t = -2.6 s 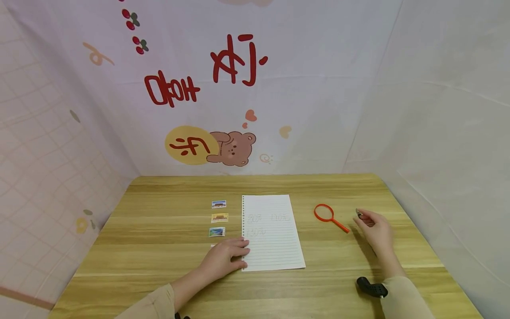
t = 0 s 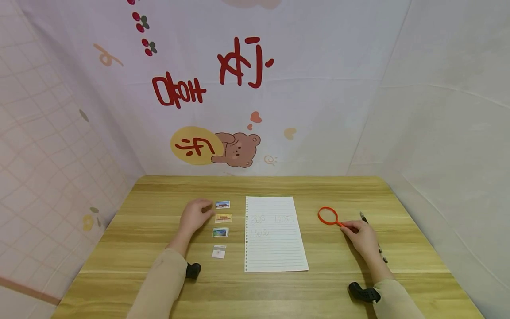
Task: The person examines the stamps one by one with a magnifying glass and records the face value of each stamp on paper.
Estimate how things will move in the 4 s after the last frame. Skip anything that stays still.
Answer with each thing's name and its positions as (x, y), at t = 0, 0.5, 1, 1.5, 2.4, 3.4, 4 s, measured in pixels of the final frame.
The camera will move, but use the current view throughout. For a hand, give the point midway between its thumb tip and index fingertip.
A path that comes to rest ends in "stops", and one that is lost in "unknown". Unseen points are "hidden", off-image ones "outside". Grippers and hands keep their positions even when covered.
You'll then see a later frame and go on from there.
orange magnifying glass: (335, 222) (335, 222) (330, 222) (298, 217) (246, 211) (230, 206) (229, 205)
right hand: (344, 228) (343, 228) (338, 228) (307, 223) (253, 216) (236, 209) (235, 209)

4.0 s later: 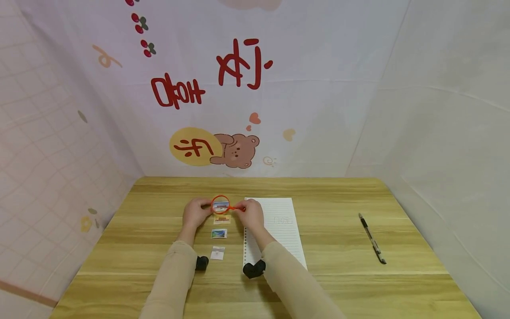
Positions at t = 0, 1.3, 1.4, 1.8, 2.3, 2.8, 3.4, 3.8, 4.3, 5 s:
orange magnifying glass: (228, 206) (227, 207) (227, 207) (228, 207) (239, 204) (272, 201) (320, 209) (330, 215) stops
right hand: (234, 210) (232, 211) (232, 211) (234, 211) (245, 208) (278, 205) (328, 215) (338, 220) stops

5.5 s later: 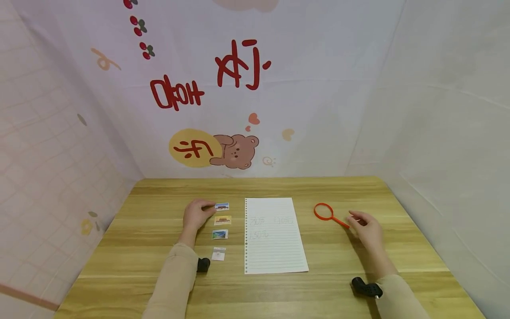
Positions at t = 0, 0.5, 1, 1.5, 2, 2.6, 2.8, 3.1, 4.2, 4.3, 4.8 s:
black pen: (373, 237) (373, 237) (373, 237) (373, 236) (372, 236) (375, 235) (372, 233) (365, 230) (335, 222) (336, 222) (319, 223)
left hand: (215, 208) (215, 208) (215, 207) (213, 208) (230, 211) (264, 244) (266, 248) (266, 250) (264, 257) stops
right hand: (351, 216) (372, 218) (370, 224) (368, 224) (366, 225) (372, 224) (369, 220) (361, 216) (326, 210) (323, 210) (303, 218)

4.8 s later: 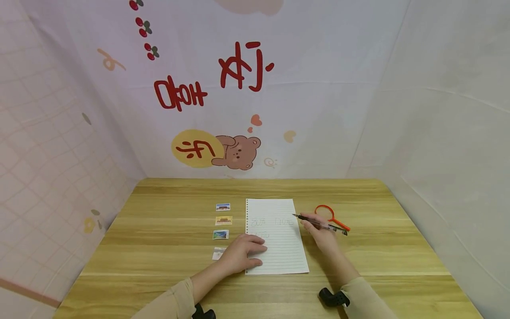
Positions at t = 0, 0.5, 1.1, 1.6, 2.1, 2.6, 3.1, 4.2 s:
black pen: (320, 224) (312, 226) (306, 227) (302, 227) (303, 231) stops
right hand: (304, 220) (294, 227) (289, 232) (287, 232) (286, 237) (290, 234) stops

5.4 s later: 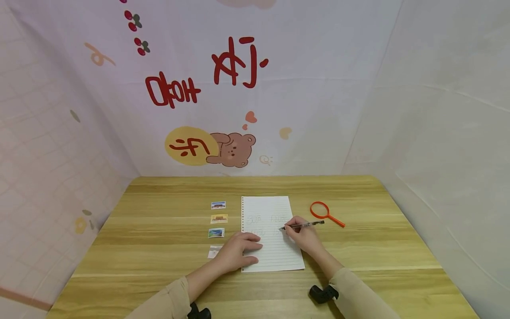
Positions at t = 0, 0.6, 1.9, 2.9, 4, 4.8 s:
black pen: (302, 225) (305, 224) (309, 225) (311, 225) (316, 227) (352, 232)
right hand: (287, 229) (290, 230) (294, 229) (296, 230) (296, 228) (337, 219)

